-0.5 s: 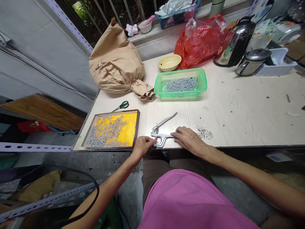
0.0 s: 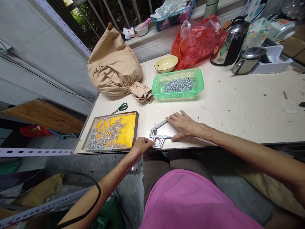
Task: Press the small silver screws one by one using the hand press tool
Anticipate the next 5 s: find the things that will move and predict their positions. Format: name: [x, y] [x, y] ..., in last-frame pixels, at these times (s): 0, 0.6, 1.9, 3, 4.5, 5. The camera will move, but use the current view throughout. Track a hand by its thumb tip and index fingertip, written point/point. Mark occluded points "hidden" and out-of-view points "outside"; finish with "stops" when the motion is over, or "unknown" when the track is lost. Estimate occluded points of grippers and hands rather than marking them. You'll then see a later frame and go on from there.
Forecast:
silver hand press tool: [161, 137] [165, 134] [158, 136] [155, 139] [156, 132] [160, 136]
left hand: [157, 142]/[150, 148] [168, 139]/[170, 128] [179, 145]/[179, 136] [124, 125]/[123, 126] [156, 145]/[155, 145] [154, 138]/[153, 142]
right hand: [173, 140]/[167, 120] [173, 139]/[171, 129] [162, 120]/[162, 122] [161, 111]/[161, 108] [154, 140]/[154, 142] [173, 132]/[169, 131]

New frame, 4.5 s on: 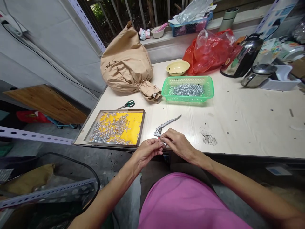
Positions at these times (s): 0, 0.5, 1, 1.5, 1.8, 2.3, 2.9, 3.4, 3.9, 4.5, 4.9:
silver hand press tool: [163, 132] [167, 136] [167, 136] [166, 138] [166, 137] [171, 134] [171, 134] [164, 137] stops
left hand: [165, 143]/[163, 144] [161, 136]/[159, 141] [160, 140]/[156, 145] [159, 142]/[156, 145] [160, 141]/[156, 146] [172, 140]/[175, 129] [175, 137]/[171, 136] [182, 147]/[185, 140] [179, 150]/[182, 142] [132, 124]/[133, 123] [128, 123]/[130, 125]
right hand: [163, 138]/[162, 141] [183, 133]/[177, 131] [183, 131]/[178, 130] [178, 142]/[173, 120] [179, 140]/[176, 125] [177, 142]/[178, 130] [177, 136]/[177, 137] [178, 122]/[179, 123] [156, 143]/[158, 144] [172, 85]/[171, 78] [174, 130]/[170, 128]

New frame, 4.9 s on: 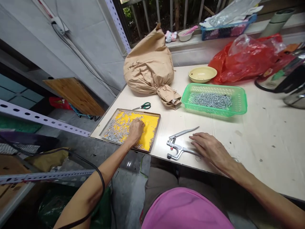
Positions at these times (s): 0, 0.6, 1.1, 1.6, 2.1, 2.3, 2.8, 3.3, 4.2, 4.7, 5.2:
silver hand press tool: [179, 148] [182, 147] [183, 147] [183, 147] [183, 147] [183, 147] [182, 147] [182, 147] [190, 146] [186, 143] [177, 146]
left hand: [144, 125]/[144, 127] [167, 149]/[168, 150] [166, 149]/[166, 152] [177, 149]/[172, 152] [174, 150]/[170, 154] [177, 150]/[169, 155] [177, 152]/[169, 156] [177, 152]/[169, 155] [191, 152]/[192, 143] [190, 144]/[186, 138] [202, 164]/[202, 153]
right hand: [194, 143]/[189, 139] [197, 155]/[192, 151] [199, 156]/[193, 152] [198, 158]/[192, 152] [199, 156]/[193, 152] [200, 153]/[192, 149] [193, 151]/[192, 131] [194, 151]/[191, 135] [197, 154]/[198, 145] [194, 141]/[194, 139] [191, 128]/[193, 129]

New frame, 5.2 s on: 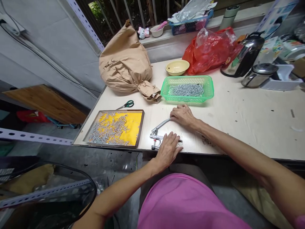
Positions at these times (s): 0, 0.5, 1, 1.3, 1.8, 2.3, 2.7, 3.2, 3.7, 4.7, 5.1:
small silver screw: hidden hidden hidden hidden [150, 136] [155, 141] stops
left hand: [182, 148]/[182, 139] [180, 150]/[180, 141] [125, 128]/[128, 128] [127, 132]/[129, 133] [149, 138]/[148, 139] [158, 141]/[151, 144] [158, 144]/[152, 146] stops
right hand: [171, 119]/[173, 119] [151, 144]/[153, 145] [171, 85]/[171, 83] [170, 112]/[167, 109] [172, 141]/[172, 141] [175, 141]/[175, 141] [175, 140]/[174, 141] [175, 138]/[174, 141] [158, 143]/[154, 144] [164, 135]/[158, 128] [173, 143]/[169, 121]

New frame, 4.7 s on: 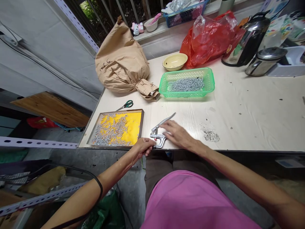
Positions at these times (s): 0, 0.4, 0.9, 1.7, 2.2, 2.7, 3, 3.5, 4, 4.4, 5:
silver hand press tool: [162, 136] [162, 136] [163, 136] [168, 132] [162, 137] [159, 140] [160, 140] [159, 140] [161, 140] [162, 139] [163, 139]
small silver screw: [155, 142] [155, 143] [155, 141] hidden hidden hidden [146, 100] hidden hidden hidden hidden
left hand: [158, 143]/[154, 145] [157, 143]/[153, 145] [156, 141]/[152, 143] [171, 135]/[169, 136] [178, 149]/[181, 141] [179, 153]/[180, 145] [162, 144]/[164, 136] [127, 129]/[128, 130] [129, 130]/[130, 130] [155, 142]/[153, 144] [156, 143]/[152, 146]
right hand: [164, 134]/[158, 127] [174, 141]/[169, 119] [172, 138]/[176, 130] [170, 135]/[173, 133] [175, 120]/[177, 120] [151, 146]/[153, 147] [150, 103]/[146, 100] [169, 130]/[165, 126] [176, 142]/[173, 142] [176, 143]/[176, 144] [177, 143]/[177, 144]

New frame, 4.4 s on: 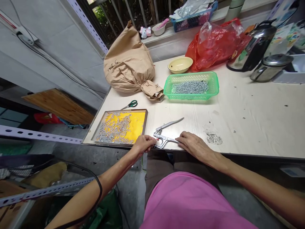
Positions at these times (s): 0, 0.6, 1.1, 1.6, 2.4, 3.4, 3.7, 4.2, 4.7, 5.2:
silver hand press tool: [165, 139] [166, 138] [166, 138] [165, 137] [174, 134] [165, 135] [164, 136] [164, 140] stops
left hand: [158, 141]/[156, 143] [159, 142]/[155, 144] [159, 142]/[155, 144] [159, 141]/[154, 145] [177, 140]/[176, 129] [185, 148]/[185, 137] [188, 151]/[185, 138] [184, 155]/[183, 142] [129, 126]/[127, 128] [126, 128]/[129, 128]
right hand: [179, 143]/[179, 144] [180, 143]/[180, 144] [178, 145]/[174, 121] [178, 139]/[173, 126] [180, 138]/[181, 131] [177, 119]/[179, 120] [164, 128]/[163, 128] [147, 132]/[145, 133] [174, 105]/[171, 98] [180, 129]/[176, 127]

